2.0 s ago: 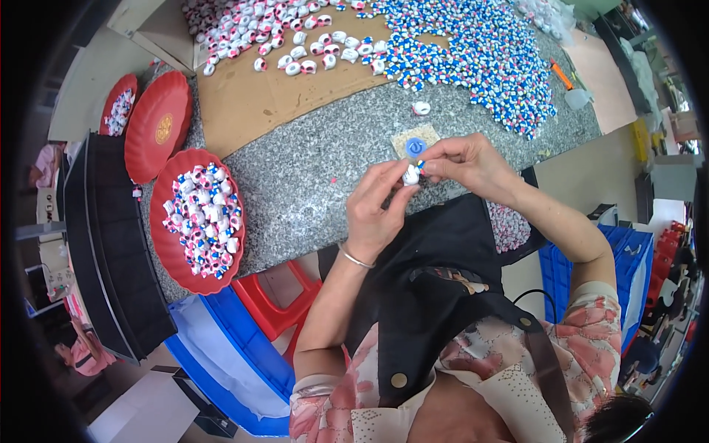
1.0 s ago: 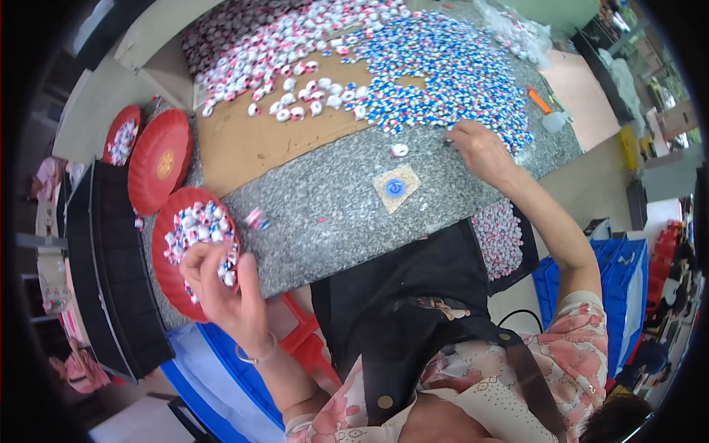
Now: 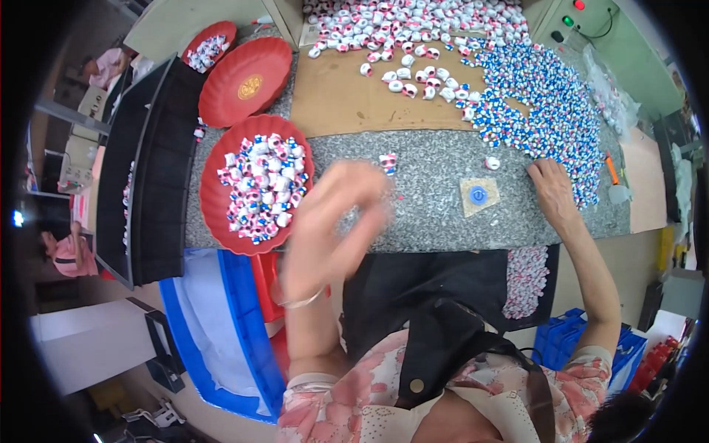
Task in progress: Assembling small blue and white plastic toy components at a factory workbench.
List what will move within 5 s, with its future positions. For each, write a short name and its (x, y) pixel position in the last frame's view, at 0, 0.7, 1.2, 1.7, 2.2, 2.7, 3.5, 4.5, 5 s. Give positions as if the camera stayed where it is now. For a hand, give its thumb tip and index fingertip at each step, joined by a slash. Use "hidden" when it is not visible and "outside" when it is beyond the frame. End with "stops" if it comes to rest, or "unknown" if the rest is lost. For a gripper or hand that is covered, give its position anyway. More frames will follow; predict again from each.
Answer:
white and pink toy head: (395, 85) (395, 85) (389, 86) (424, 212) (431, 215) (438, 198) (471, 228) hidden hidden
blue and white toy body: hidden (529, 174) (523, 181) (517, 189) (510, 197) (472, 196) (476, 228) hidden hidden
white and pink toy head: (491, 163) (491, 163) (491, 163) (491, 163) (491, 163) (491, 163) (491, 163) (451, 179) (429, 188)
left hand: (369, 225)/(372, 215) (264, 182)/(263, 166) (393, 90)/(388, 81) (420, 218)/(421, 191) (426, 228)/(426, 199) (438, 214)/(436, 187) (464, 234)/(476, 218) (483, 164)/(491, 160) (441, 201)/(443, 189)
right hand: (538, 180)/(531, 170) (540, 178)/(532, 169) (522, 201)/(523, 196) (520, 213)/(516, 205) (514, 204)/(514, 199) (490, 206)/(480, 197) (483, 228)/(478, 223) (539, 215)/(534, 207) (508, 207)/(510, 203)

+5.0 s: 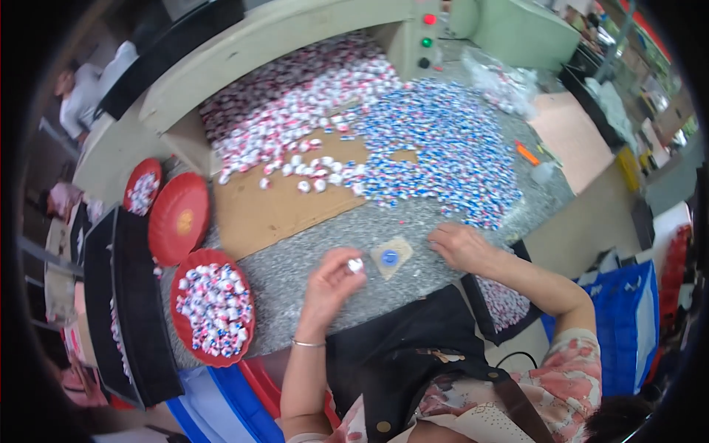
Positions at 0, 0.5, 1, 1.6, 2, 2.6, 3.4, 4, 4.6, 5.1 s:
white and pink toy head: (354, 265) (357, 269) (363, 274) (394, 278) (385, 294) hidden hidden hidden hidden hidden
blue and white toy body: hidden hidden (397, 257) (401, 272) (392, 292) hidden hidden hidden hidden hidden
white and pink toy head: (304, 186) (304, 186) (304, 186) (304, 186) (304, 186) (304, 186) (351, 276) (352, 283) (365, 271) (393, 279)
blue and white toy body: hidden hidden hidden hidden hidden hidden (440, 239) (427, 236) (400, 252) (402, 270)
left hand: (367, 272)/(366, 261) (359, 280)/(355, 258) (370, 286)/(360, 265) (396, 286)/(392, 265) (376, 294)/(386, 284) (312, 219)/(309, 210) (360, 279)/(354, 264) (359, 293)/(352, 271) (374, 280)/(365, 261) (395, 285)/(392, 264)
right hand: (438, 248)/(439, 243) (446, 238)/(445, 233) (416, 257)/(404, 254) (405, 272)/(401, 271) (398, 291)/(391, 287) (455, 215)/(455, 212) (441, 241)/(436, 235) (433, 241)/(431, 237) (411, 256)/(403, 251) (407, 272)/(401, 272)

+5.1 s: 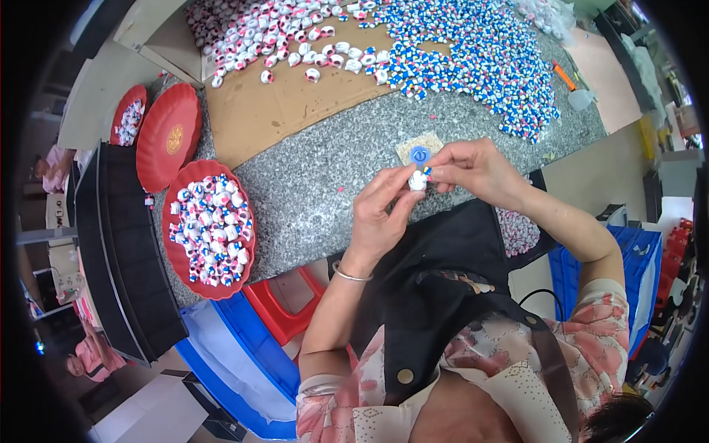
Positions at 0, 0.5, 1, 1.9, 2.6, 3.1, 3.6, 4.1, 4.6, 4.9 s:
white and pink toy head: (418, 182) (408, 200) hidden hidden hidden hidden hidden hidden hidden hidden
blue and white toy body: (427, 172) (414, 198) hidden hidden hidden hidden hidden hidden hidden hidden
white and pink toy head: (312, 74) (312, 74) (312, 74) hidden (358, 192) (359, 187) (404, 175) (418, 202) hidden hidden
blue and white toy body: hidden hidden hidden (471, 140) (442, 149) (417, 158) (421, 160) (421, 198) hidden hidden
white and pink toy head: (267, 76) (267, 76) (267, 76) (267, 76) (267, 76) (267, 76) (267, 76) (267, 76) (267, 76) (296, 110)
left hand: (416, 191)/(414, 165) (402, 201)/(414, 185) (227, 211)/(200, 195) (329, 78)/(324, 69) (377, 199)/(372, 172) (374, 197)/(361, 169) (408, 185)/(399, 161) (409, 207)/(422, 193) (280, 142)/(267, 124) (271, 81)/(262, 71)
right hand: (433, 174)/(425, 174) (424, 198)/(417, 193) (428, 104)/(423, 99) (479, 147)/(466, 136) (468, 142)/(466, 133) (436, 157)/(425, 154) (429, 165)/(421, 158) (429, 199)/(422, 193) (474, 118)/(468, 108) (476, 141)/(470, 138)

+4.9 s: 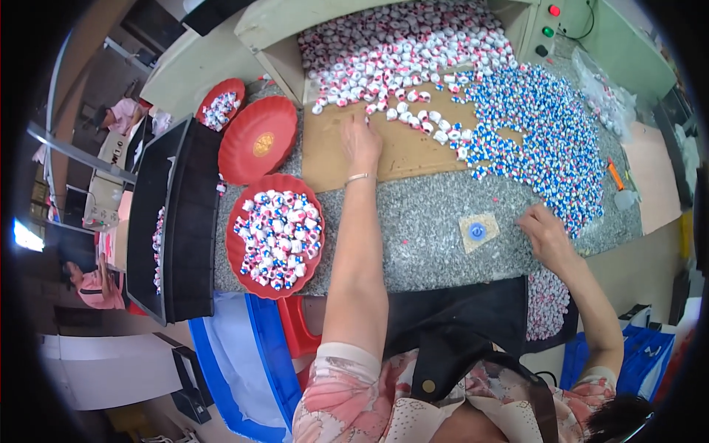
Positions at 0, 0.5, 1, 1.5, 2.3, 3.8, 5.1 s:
white and pink toy head: (384, 159) (428, 253) (430, 246) (445, 236) (448, 264) hidden hidden
blue and white toy body: hidden hidden (481, 225) (481, 223) (456, 264) hidden hidden
white and pink toy head: (391, 114) (391, 114) (391, 114) (391, 114) (391, 114) (431, 253) (372, 238)
blue and white toy body: hidden hidden hidden hidden hidden (475, 227) (382, 236)
left hand: (367, 123)/(361, 111) (427, 261)/(431, 236) (433, 259)/(431, 232) (448, 248)/(445, 227) (442, 264)/(453, 255) (432, 265)/(430, 239) (374, 246)/(376, 231)
right hand: (526, 226)/(522, 222) (518, 230)/(514, 219) (496, 234)/(495, 230) (493, 232)/(485, 221) (465, 264)/(457, 258) (492, 235)/(486, 231) (479, 219)/(472, 212)

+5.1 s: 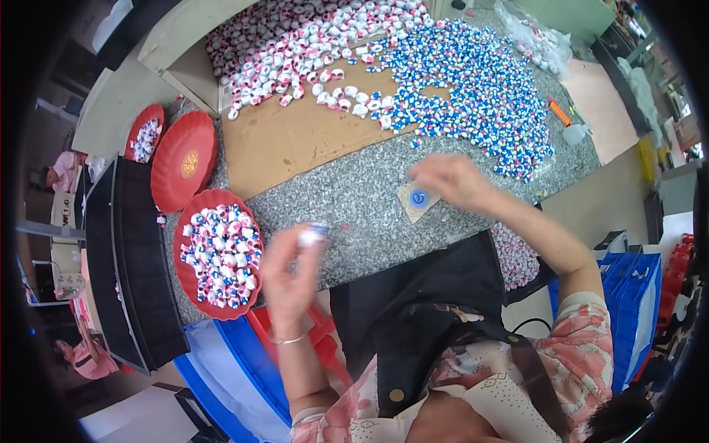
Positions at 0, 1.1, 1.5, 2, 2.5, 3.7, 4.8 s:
white and pink toy head: hidden (362, 217) (381, 227) (419, 221) (418, 239) (357, 201) (441, 141)
blue and white toy body: hidden (433, 195) (421, 196) (428, 214) (435, 210) (444, 180) (444, 180)
left hand: (315, 244)/(313, 228) (361, 222)/(358, 199) (386, 240)/(379, 213) (420, 230)/(417, 209) (418, 253)/(421, 228) (359, 212)/(347, 188) (446, 152)/(429, 121)
right hand: (420, 188)/(411, 184) (445, 195)/(439, 189) (437, 199)/(428, 195) (433, 214)/(425, 213) (441, 216)/(432, 210) (538, 158)/(537, 149) (570, 67)/(569, 62)

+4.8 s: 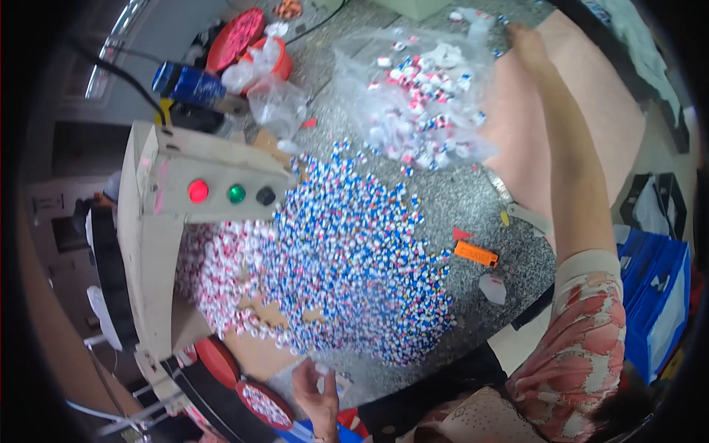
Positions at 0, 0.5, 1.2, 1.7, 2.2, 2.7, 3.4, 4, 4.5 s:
white and pink toy head: (322, 369) (365, 311) (361, 374) (433, 329) (508, 140) hidden hidden hidden hidden
small crumpled grey wrapper: hidden (459, 263) (415, 334) (457, 300) (526, 126) (535, 127) (543, 129) (569, 89) (569, 89)
left hand: (329, 373)/(308, 359) (378, 324)/(353, 299) (374, 391)/(355, 359) outside/(362, 366) (348, 399)/(345, 350) (311, 343)/(343, 314) (422, 342)/(427, 306) (292, 415)/(286, 407) (253, 405)/(260, 402)
right hand: (512, 35)/(508, 25) (483, 278)/(457, 264) (426, 335)/(392, 306) (421, 316)/(409, 288) (510, 121)/(504, 105) (389, 256)/(369, 220) (530, 135)/(533, 137) unknown

